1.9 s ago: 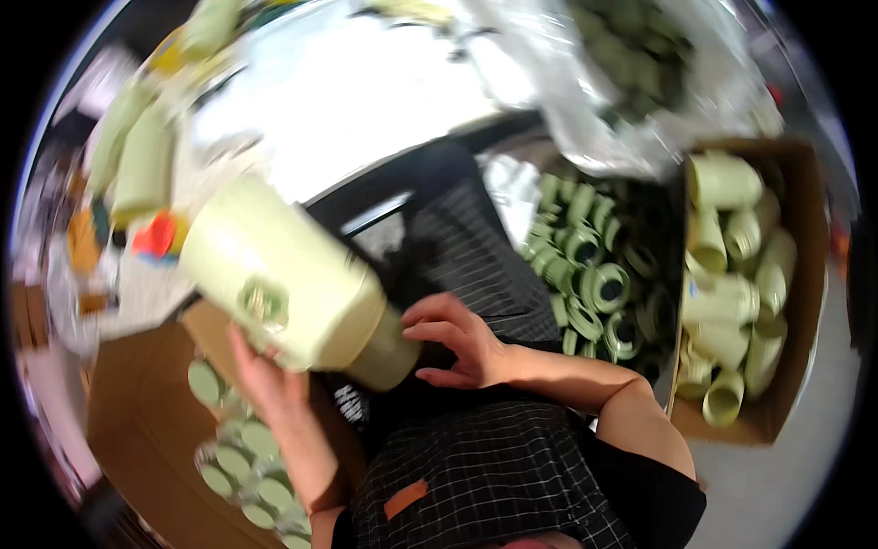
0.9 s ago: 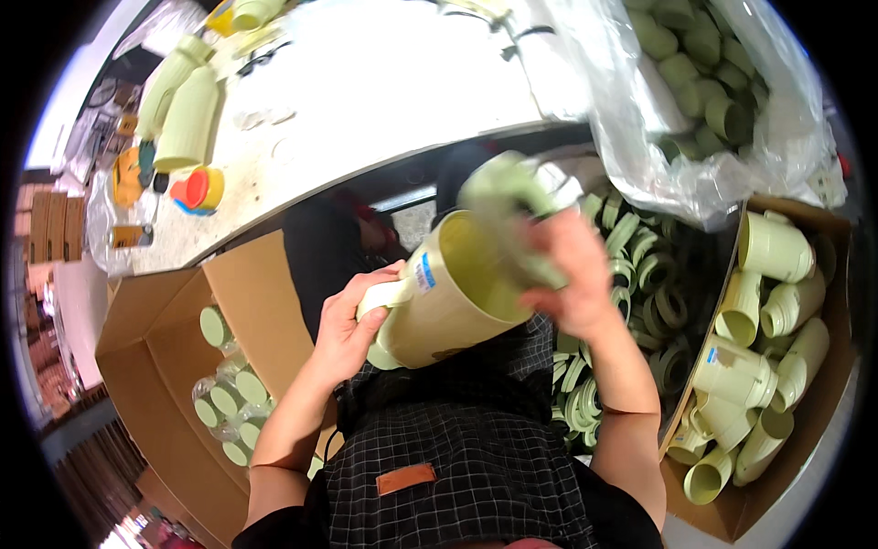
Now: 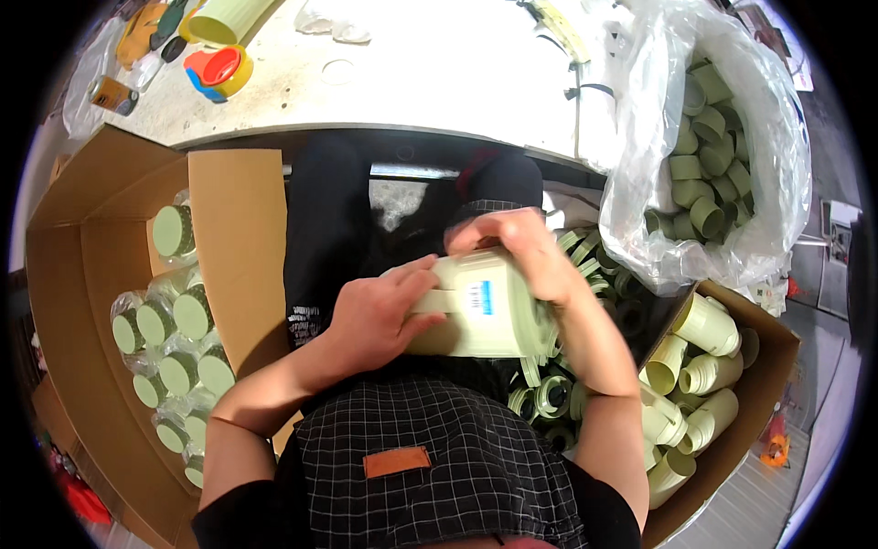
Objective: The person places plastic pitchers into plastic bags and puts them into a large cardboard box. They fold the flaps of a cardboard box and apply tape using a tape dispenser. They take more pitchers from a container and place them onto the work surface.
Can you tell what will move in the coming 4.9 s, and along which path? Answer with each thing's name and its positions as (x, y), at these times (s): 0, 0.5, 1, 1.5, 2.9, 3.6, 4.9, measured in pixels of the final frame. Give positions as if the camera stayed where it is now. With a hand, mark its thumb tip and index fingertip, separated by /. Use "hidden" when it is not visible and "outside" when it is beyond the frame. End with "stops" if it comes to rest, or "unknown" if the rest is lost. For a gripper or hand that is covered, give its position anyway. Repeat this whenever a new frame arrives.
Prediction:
light green plastic pitcher: (469, 305) (451, 257) (487, 221) (483, 227) (152, 319) hidden hidden
green plastic base ring: (535, 302) (524, 251) (539, 213) (538, 215) hidden hidden hidden
clear plastic bag: hidden hidden (472, 108) (523, 149) (156, 326) hidden hidden
light green plastic pitcher: (229, 18) (229, 18) (229, 18) (229, 18) (229, 18) outside (490, 226)
green plastic cap: hidden hidden hidden hidden hidden (713, 224) (404, 311)
left hand: (426, 314)/(430, 277) (453, 270)/(458, 237) (460, 82)/(459, 94) (496, 104)/(492, 129) (162, 272)/(144, 274) outside (478, 234)/(467, 168)
right hand: (533, 210)/(481, 220) (520, 205)/(480, 206) (511, 190)/(508, 171) (541, 174)/(551, 172) (399, 234)/(395, 211) (689, 223)/(706, 232) (563, 268)/(581, 272)

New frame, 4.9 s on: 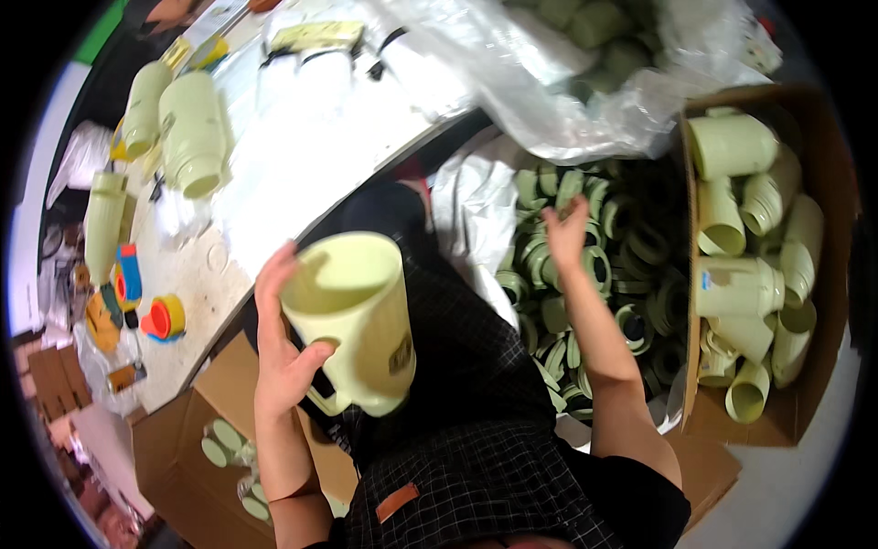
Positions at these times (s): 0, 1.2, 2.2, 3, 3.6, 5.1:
light green plastic pitcher: (354, 318) (379, 359) (386, 333) (373, 341) (231, 409) hidden
green plastic base ring: (569, 192) (436, 296) (462, 292) (454, 254) hidden hidden
clear plastic bag: hidden hidden (332, 182) (383, 213) (239, 405) hidden
green plastic cap: (381, 404) hidden (340, 384) (342, 410) (296, 446) hidden
large cardboard box: (219, 460) (219, 460) (219, 460) (219, 460) (219, 460) (262, 543)
left hand: (339, 346)/(306, 281) (370, 380)/(344, 345) (303, 178)/(306, 185) (320, 246)/(315, 237) (306, 446)/(285, 446) (292, 457)/(281, 457)
right hand: (545, 210)/(567, 197) (426, 383)/(402, 322) (362, 243)/(366, 259) (486, 180)/(480, 184) (346, 441)/(303, 412) (263, 323)/(246, 311)

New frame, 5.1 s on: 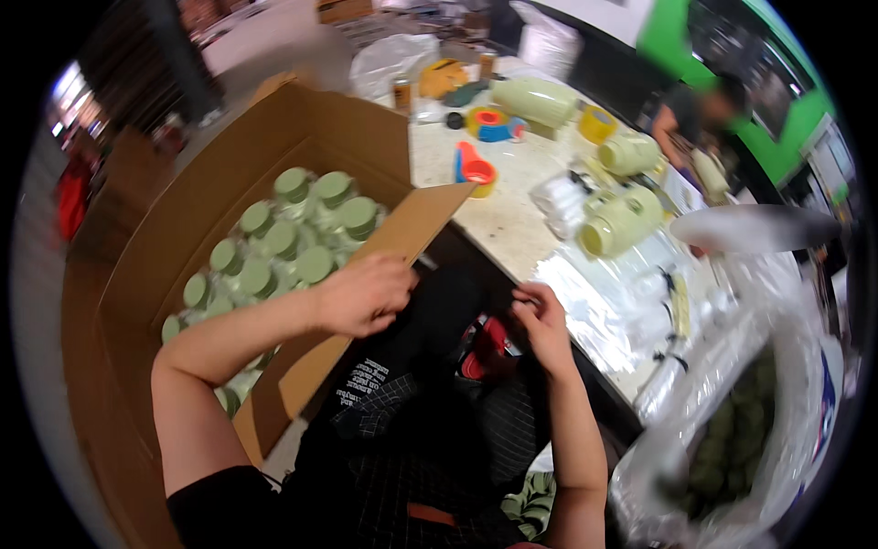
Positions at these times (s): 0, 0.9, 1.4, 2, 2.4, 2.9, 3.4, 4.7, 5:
large cardboard box: (274, 254) (207, 289) (197, 289) (207, 297) (226, 287) (226, 255) (243, 282) (219, 59) (272, 61)
left hand: (386, 317)/(389, 307) (296, 380)/(294, 372) (237, 221)/(221, 199) (172, 311)/(164, 303) (249, 275)/(234, 265) (284, 297)/(268, 297) (314, 286)/(299, 276) (225, 23)/(226, 3) (192, 260)/(189, 242)
right hand: (515, 305)/(518, 287) (395, 165)/(394, 148) (256, 288)/(240, 240) (188, 306)/(175, 281) (292, 351)/(270, 339) (298, 280)/(301, 267) (324, 331)/(301, 298) (257, 117)/(250, 130) (215, 204)/(216, 211)

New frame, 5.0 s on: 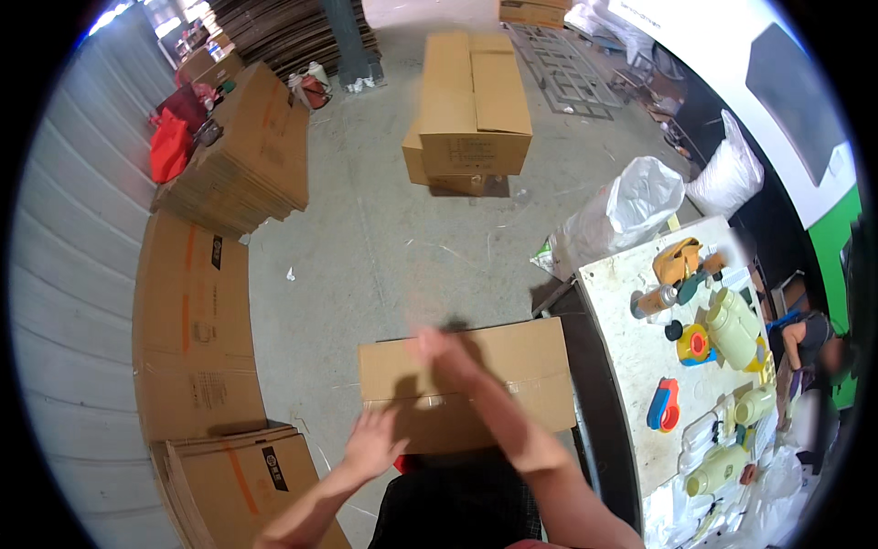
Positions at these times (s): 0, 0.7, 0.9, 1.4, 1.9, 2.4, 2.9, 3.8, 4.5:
large cardboard box: (247, 494) (247, 494) outside outside (196, 542) (291, 397) (478, 346) (445, 370) (509, 384)
left hand: (408, 442)/(401, 413) outside outside outside outside (95, 343)/(87, 330) (316, 339)/(299, 294) (267, 252)/(236, 212) (473, 434)/(493, 395)
right hand: (427, 348)/(420, 341) (466, 472)/(468, 470) (338, 524)/(336, 520) outside (273, 524)/(264, 500) (438, 380)/(430, 361) (573, 518)/(637, 488) (492, 469)/(515, 436) (605, 365)/(652, 327)

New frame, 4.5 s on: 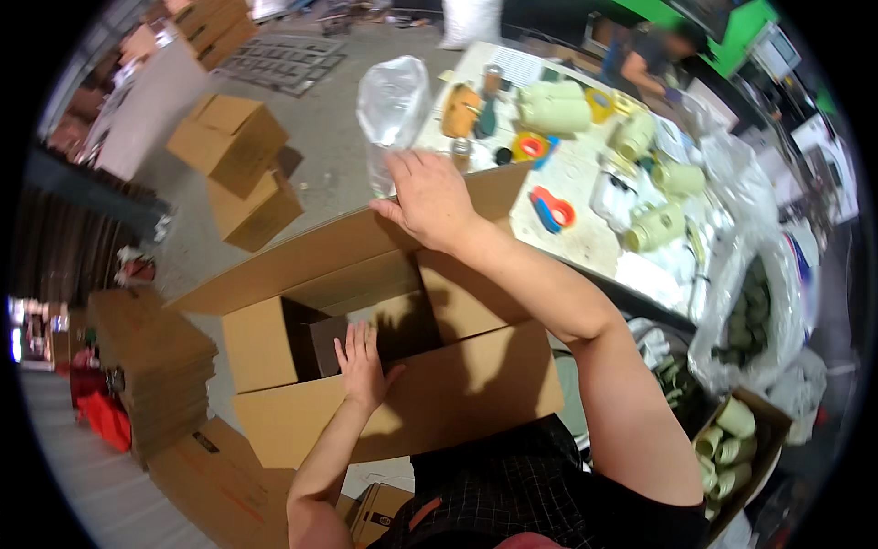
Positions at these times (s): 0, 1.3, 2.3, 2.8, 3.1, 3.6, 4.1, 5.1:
large cardboard box: (384, 329) (345, 378) (401, 370) (406, 380) (405, 390) (416, 398) (363, 379) (421, 282)
red and blue tape dispenser: (551, 209) (403, 371) (306, 395) (496, 280) (563, 236) stops
gray-green stool: (569, 391) (569, 391) (569, 391) (569, 391) (569, 391) (569, 391) (576, 402) (592, 391)
left hand: (400, 378)/(377, 347) (365, 372)/(379, 369) (251, 373)/(235, 377) (235, 373)/(224, 385) (229, 386)/(222, 399) (243, 467)/(244, 467) (378, 497)/(356, 487) (461, 304)/(451, 286)
right hand: (392, 269)/(394, 218) (419, 367)/(429, 360) (340, 413)/(310, 386) (554, 332)/(554, 322) (558, 259)/(558, 232) (542, 336)/(556, 322) (530, 383)/(535, 382) (587, 409)/(583, 411)

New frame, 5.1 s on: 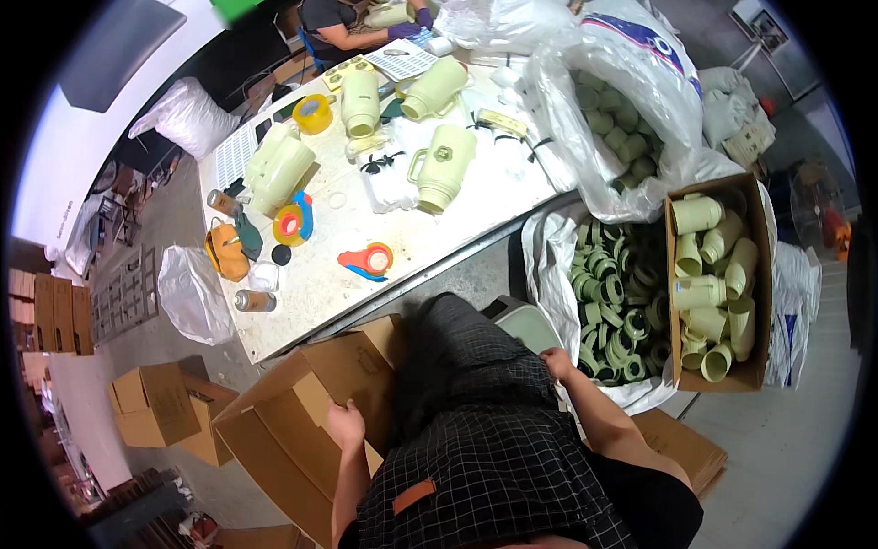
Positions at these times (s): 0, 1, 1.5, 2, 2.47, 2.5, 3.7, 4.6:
large cardboard box: (309, 425) (314, 401) stops
light green plastic pitcher: (443, 167) (493, 94) (497, 82) stops
light green plastic pitcher: (359, 99) (357, 108) (345, 164) (342, 180) stops
light green plastic pitcher: (435, 86) (435, 86) (437, 91) (457, 112) (429, 125) stops
light green plastic pitcher: (281, 176) (281, 176) (281, 176) (281, 176) (294, 158) (298, 156) (436, 153) (479, 114)
left hand: (350, 402)/(333, 396) (373, 133)/(336, 152) (363, 202)/(334, 208) (295, 218)/(276, 230) (254, 191)/(268, 192) (259, 191)/(273, 192) (473, 113)/(470, 126) (276, 197)/(270, 215)
right hand: (535, 351)/(536, 352) (529, 105)/(524, 106) (458, 78)/(470, 62) (484, 100)/(480, 105) (426, 159)/(424, 152) (417, 157)/(415, 140) (474, 174)/(472, 169) (523, 121)/(511, 124)

